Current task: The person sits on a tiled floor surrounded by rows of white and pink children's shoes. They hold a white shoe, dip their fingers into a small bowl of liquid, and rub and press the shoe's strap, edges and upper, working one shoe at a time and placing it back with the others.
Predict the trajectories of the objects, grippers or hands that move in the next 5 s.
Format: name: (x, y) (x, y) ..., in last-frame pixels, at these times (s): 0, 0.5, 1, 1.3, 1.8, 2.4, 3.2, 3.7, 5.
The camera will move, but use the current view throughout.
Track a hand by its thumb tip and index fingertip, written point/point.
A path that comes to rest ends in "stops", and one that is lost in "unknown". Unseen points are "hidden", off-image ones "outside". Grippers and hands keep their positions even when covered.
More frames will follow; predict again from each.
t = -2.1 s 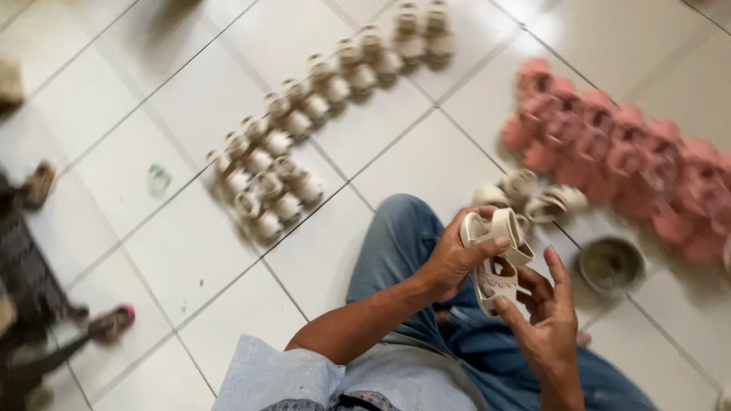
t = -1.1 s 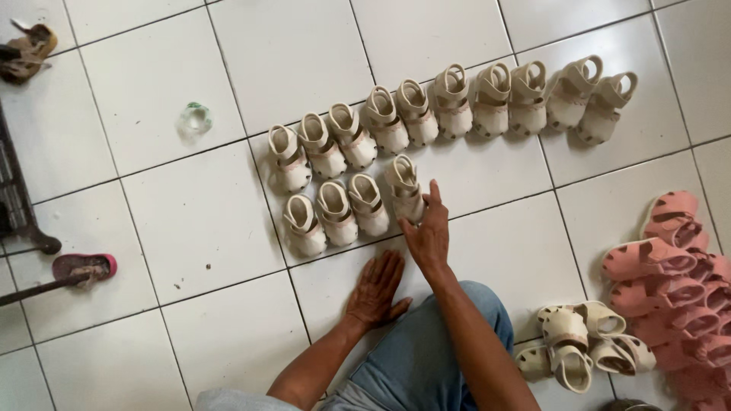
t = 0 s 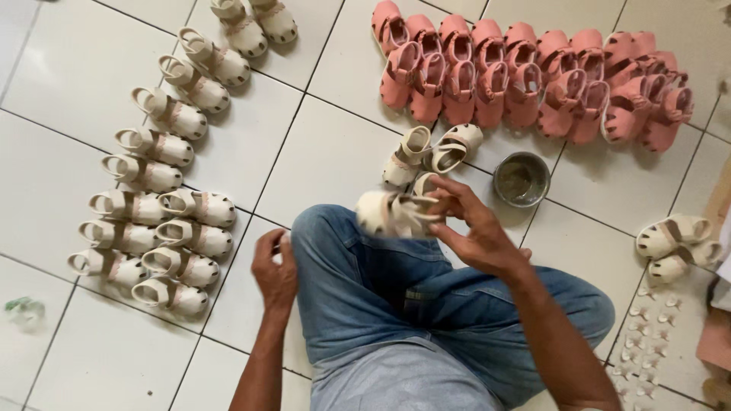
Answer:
white child's sandal with pink trim: (397, 215) (412, 287) (420, 267) (427, 258) (417, 246) (404, 244) (417, 259) (432, 264) (439, 258)
left hand: (288, 239)/(287, 233) (391, 228)/(449, 238) (389, 220)/(424, 214) (389, 219)/(405, 203) (380, 210)/(401, 202) (361, 207)/(392, 200) (368, 210)/(397, 191) (381, 213)/(408, 193) (398, 207)/(402, 193)
right hand: (433, 230)/(431, 184) (458, 280)/(493, 230) (447, 257)/(474, 214) (443, 259)/(474, 209) (475, 195)/(497, 170) (485, 195)/(492, 200) (507, 304)/(446, 240) (510, 301)/(437, 243) (499, 304)/(444, 250)

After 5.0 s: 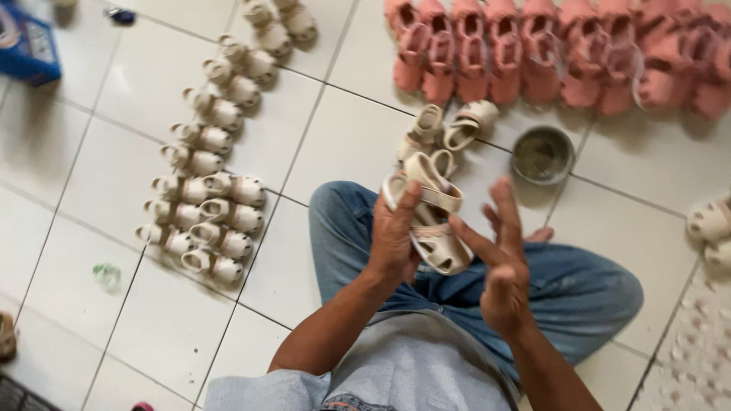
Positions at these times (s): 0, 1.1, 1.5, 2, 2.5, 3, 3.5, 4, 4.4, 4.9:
white child's sandal with pink trim: (428, 215) (264, 180) (247, 178) (246, 164) stops
white child's sandal with pink trim: (442, 164) (442, 164) (442, 164) (458, 194) (429, 194) (429, 235) (439, 214) (405, 221) (404, 213) (422, 209)
left hand: (412, 185)/(420, 173) (367, 230)/(332, 212) (378, 244)/(346, 224) (347, 240)/(320, 221) (395, 180)/(421, 158) (400, 178)/(468, 185) (411, 192)/(440, 165) (372, 199)/(397, 189) (367, 186)/(402, 179) (395, 187)/(421, 168)
right hand: (506, 273)/(458, 225) (322, 200)/(320, 146) (306, 203)/(296, 153) (465, 206)/(486, 167) (447, 221)/(460, 181) (471, 243)/(523, 189) (446, 249)/(503, 184) (511, 180)/(534, 161) (518, 181)/(535, 185) (452, 225)/(495, 173)

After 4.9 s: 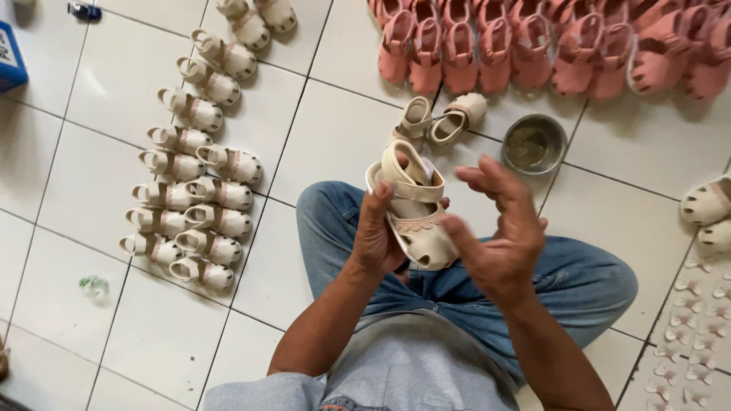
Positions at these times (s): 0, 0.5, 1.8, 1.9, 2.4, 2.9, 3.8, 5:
white child's sandal with pink trim: (411, 207) (404, 221) (409, 222) (412, 222) (394, 209) (454, 180) (242, 137) (242, 137)
white child's sandal with pink trim: (412, 122) (412, 122) (412, 122) (412, 122) (412, 122) (412, 122) (412, 122) (479, 234)
left hand: (383, 184)/(409, 162) (375, 185)/(403, 159) (407, 180)/(419, 168) (405, 179)/(422, 170) (402, 173)/(404, 156) (320, 156)/(323, 148) (362, 253)/(335, 229) (451, 154)/(520, 176)
right hand: (443, 221)/(485, 166) (522, 252)/(451, 200) (458, 270)/(457, 203) (461, 262)/(458, 194) (455, 226)/(473, 163) (513, 201)/(540, 148) (337, 163)/(333, 123) (535, 249)/(606, 197)

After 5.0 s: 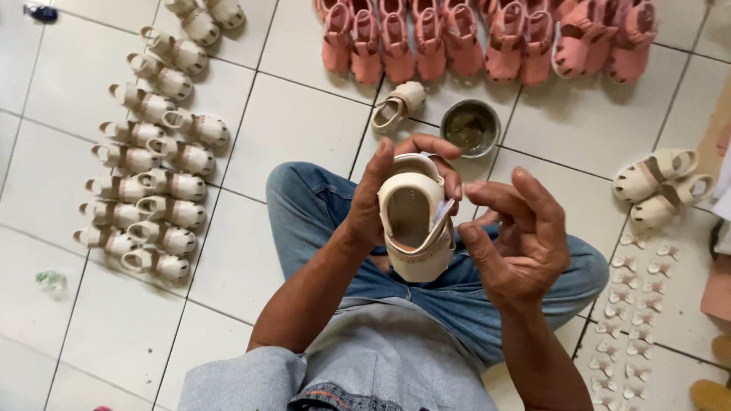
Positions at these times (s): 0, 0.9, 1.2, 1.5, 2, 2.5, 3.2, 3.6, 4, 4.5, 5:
white child's sandal with pink trim: (416, 217) (372, 207) (370, 227) (378, 236) (392, 211) (395, 215) (362, 216) (372, 206) (377, 207) (386, 204) (391, 206)
left hand: (381, 139)/(448, 159) (350, 123)/(400, 138) (363, 130)/(415, 155) (378, 135)/(428, 165) (354, 140)/(395, 140) (369, 181)/(385, 165) (336, 189)/(360, 178) (344, 176)/(371, 163) (351, 175)/(379, 157) (365, 170)/(382, 156) (377, 170)/(390, 161)
right hand: (464, 227)/(520, 174) (444, 218)/(490, 172) (438, 228)/(468, 177) (432, 225)/(457, 182) (428, 194)/(451, 152) (403, 207)/(438, 162) (459, 179)/(474, 169) (479, 205)/(449, 174) (486, 227)/(404, 193) (448, 257)/(413, 190) (436, 267)/(424, 192)

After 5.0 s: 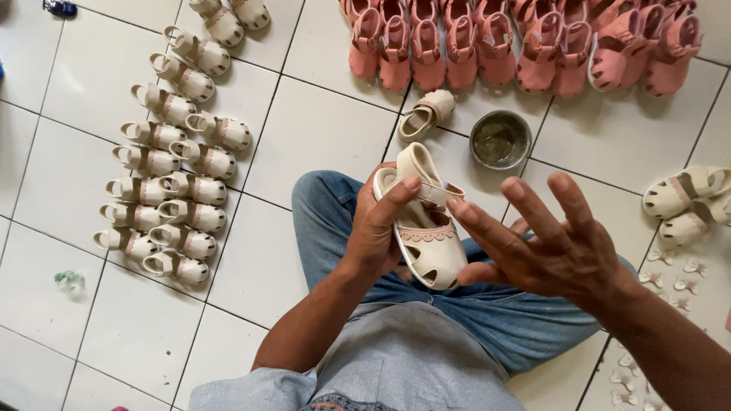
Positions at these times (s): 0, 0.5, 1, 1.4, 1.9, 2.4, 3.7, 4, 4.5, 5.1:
white child's sandal with pink trim: (423, 217) (427, 212) (416, 217) (375, 201) (359, 148) (224, 125) (234, 105) stops
white child's sandal with pink trim: (426, 115) (426, 115) (426, 115) (426, 115) (426, 115) (426, 115) (426, 115) (426, 115) (401, 182) (411, 226)
left hand: (410, 180)/(418, 168) (399, 177)/(416, 164) (409, 176)/(413, 164) (407, 165)/(401, 146) (327, 137)/(315, 132) (347, 195)/(313, 176) (348, 207)/(316, 188) (333, 188)/(301, 166) (391, 175)/(382, 144) (379, 163)/(440, 165)
right hand: (466, 278)/(455, 203) (521, 224)/(445, 198) (458, 263)/(455, 190) (464, 222)/(484, 160) (416, 178)/(434, 130) (300, 157)/(299, 109) (325, 165)/(330, 124) (432, 190)/(447, 153) (415, 172)/(439, 127) (443, 223)/(482, 170)

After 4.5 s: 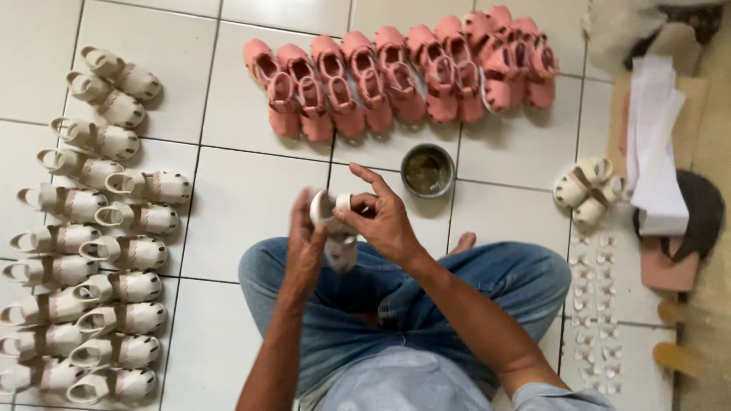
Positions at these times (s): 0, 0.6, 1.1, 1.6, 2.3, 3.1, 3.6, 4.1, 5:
white child's sandal with pink trim: (336, 228) (352, 278) (360, 277) (347, 260) (339, 287) (355, 298) (358, 276) (326, 281) (333, 270)
left hand: (325, 222)/(310, 192) (309, 218)/(367, 207) (317, 221)/(364, 211) (300, 206)/(347, 197) (292, 217)/(355, 217) (319, 220)/(382, 232) (318, 246)/(340, 220) (292, 251)/(320, 244) (311, 254)/(325, 216)
right hand: (348, 213)/(360, 167) (382, 263)/(403, 207) (387, 255)/(405, 229) (391, 255)/(410, 235) (400, 283)/(422, 220) (391, 266)/(414, 223) (379, 244)/(385, 205) (398, 200)/(409, 175) (352, 263)/(376, 206)

